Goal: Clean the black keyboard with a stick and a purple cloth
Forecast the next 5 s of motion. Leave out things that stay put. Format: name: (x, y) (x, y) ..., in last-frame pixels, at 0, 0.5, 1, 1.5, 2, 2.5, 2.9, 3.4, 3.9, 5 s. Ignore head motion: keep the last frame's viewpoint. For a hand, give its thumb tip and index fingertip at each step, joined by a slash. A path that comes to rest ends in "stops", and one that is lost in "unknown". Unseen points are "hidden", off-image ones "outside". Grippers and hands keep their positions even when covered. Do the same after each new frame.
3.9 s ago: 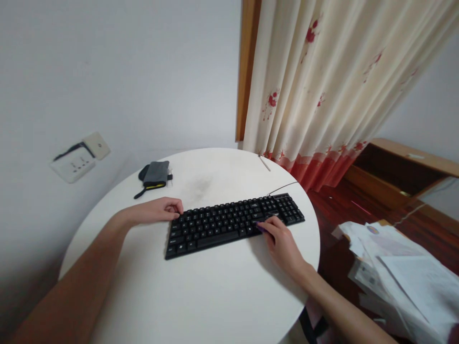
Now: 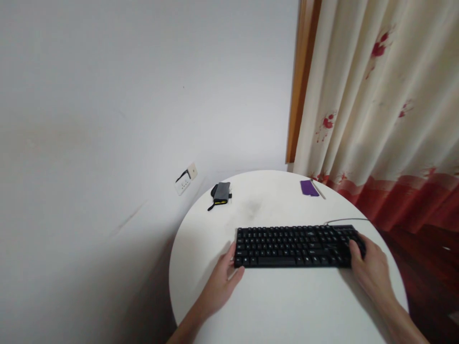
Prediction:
black binder clip with wire handles: (230, 196) (230, 196) (230, 196) (232, 194) (236, 198) (269, 208) (270, 208) (265, 215) (254, 219) (236, 219)
left hand: (240, 267)/(235, 242) (241, 265)/(237, 242) (230, 208)/(230, 201) (231, 203)/(232, 199) (234, 203)/(235, 205) (255, 209)/(254, 213) (251, 208)/(252, 210) (245, 214)/(247, 219) (240, 226)/(243, 223) (240, 232)/(239, 228)

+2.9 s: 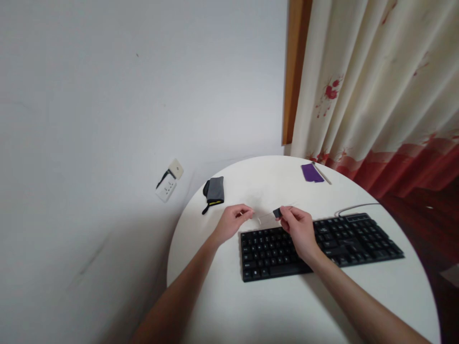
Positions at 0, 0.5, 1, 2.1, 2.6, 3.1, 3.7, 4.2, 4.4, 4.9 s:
black binder clip with wire handles: (278, 213) (270, 219) (256, 224) (235, 226) (245, 218) (250, 213) (257, 206) (257, 207) (258, 206) (261, 205)
black keycap: hidden hidden hidden hidden hidden (245, 229) (250, 222) (251, 220) (252, 222) (236, 197)
left hand: (254, 214)/(255, 215) (247, 219)/(249, 222) (243, 234)/(246, 228) (244, 242)/(242, 235) (244, 240)/(245, 235) (246, 234)/(248, 231) (250, 224)/(252, 215) (250, 222)/(254, 217) (252, 224)/(256, 220) (238, 199)/(237, 196)
right hand: (282, 207)/(280, 220) (273, 215)/(271, 220) (259, 223)/(258, 228) (238, 231)/(237, 233) (243, 222)/(247, 231) (247, 215)/(249, 225) (254, 208)/(255, 215) (254, 207)/(255, 214) (255, 207)/(257, 215) (259, 204)/(257, 211)

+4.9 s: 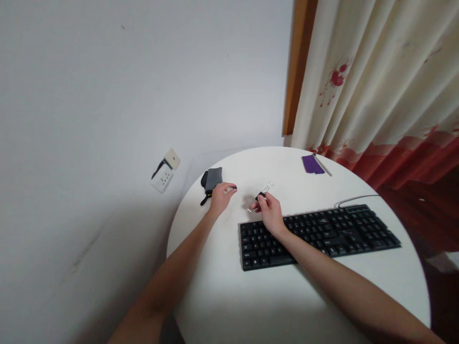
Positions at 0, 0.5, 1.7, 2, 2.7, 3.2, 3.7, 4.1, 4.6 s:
left hand: (236, 190)/(236, 188) (232, 191)/(232, 188) (222, 186)/(223, 183) (220, 190)/(222, 185) (232, 193)/(231, 182) (231, 193)/(229, 181) (230, 191)/(229, 181) (249, 207)/(253, 209) (250, 228)/(254, 223)
right hand: (259, 195)/(257, 202) (258, 195)/(256, 202) (257, 195)/(255, 203) (258, 195)/(256, 203) (258, 195)/(255, 203) (257, 195)/(255, 203) (257, 195)/(255, 203) (258, 194)/(256, 203) (256, 206)/(257, 214)

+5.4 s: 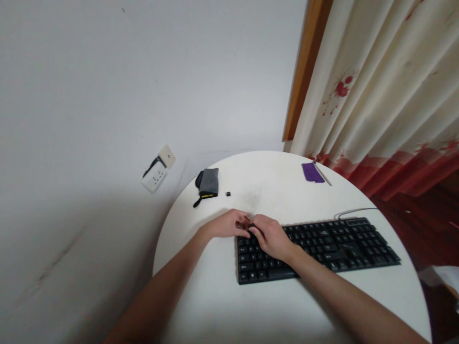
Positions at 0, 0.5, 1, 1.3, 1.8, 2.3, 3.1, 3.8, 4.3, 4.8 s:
black binder clip with wire handles: (250, 225) (254, 218) (254, 217) (259, 211) (269, 205) stops
black keycap: hidden hidden hidden (257, 227) (256, 215) (257, 216) (256, 212) (237, 191) stops
left hand: (251, 238)/(249, 234) (253, 237)/(252, 235) (252, 236)/(252, 236) (253, 232)/(255, 230) (257, 220)/(255, 214) (256, 218)/(261, 215) (256, 215)/(258, 210) (238, 194)/(238, 192) stops
right hand: (251, 228)/(253, 234) (252, 221)/(254, 229) (253, 218)/(256, 229) (257, 212)/(257, 222) (263, 207)/(261, 213) stops

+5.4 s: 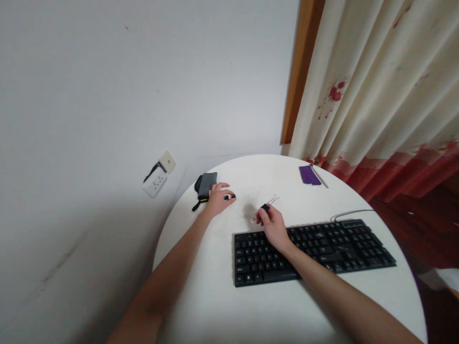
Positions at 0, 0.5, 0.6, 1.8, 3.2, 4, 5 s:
black binder clip with wire handles: (265, 207) (267, 207) (267, 206) (257, 223) (269, 207) (270, 205) (271, 204)
black keycap: hidden hidden hidden hidden (259, 219) (262, 220) (238, 195)
left hand: (234, 199)/(234, 196) (232, 195)/(236, 195) (245, 210)/(248, 212) (255, 241)/(252, 235) (261, 223)/(260, 217) (263, 222)/(266, 221) (239, 198)/(242, 189)
right hand: (260, 208)/(257, 216) (262, 208)/(261, 215) (261, 207)/(261, 215) (255, 227)/(254, 231) (264, 210)/(263, 217) (266, 207)/(265, 216) (267, 206)/(263, 214)

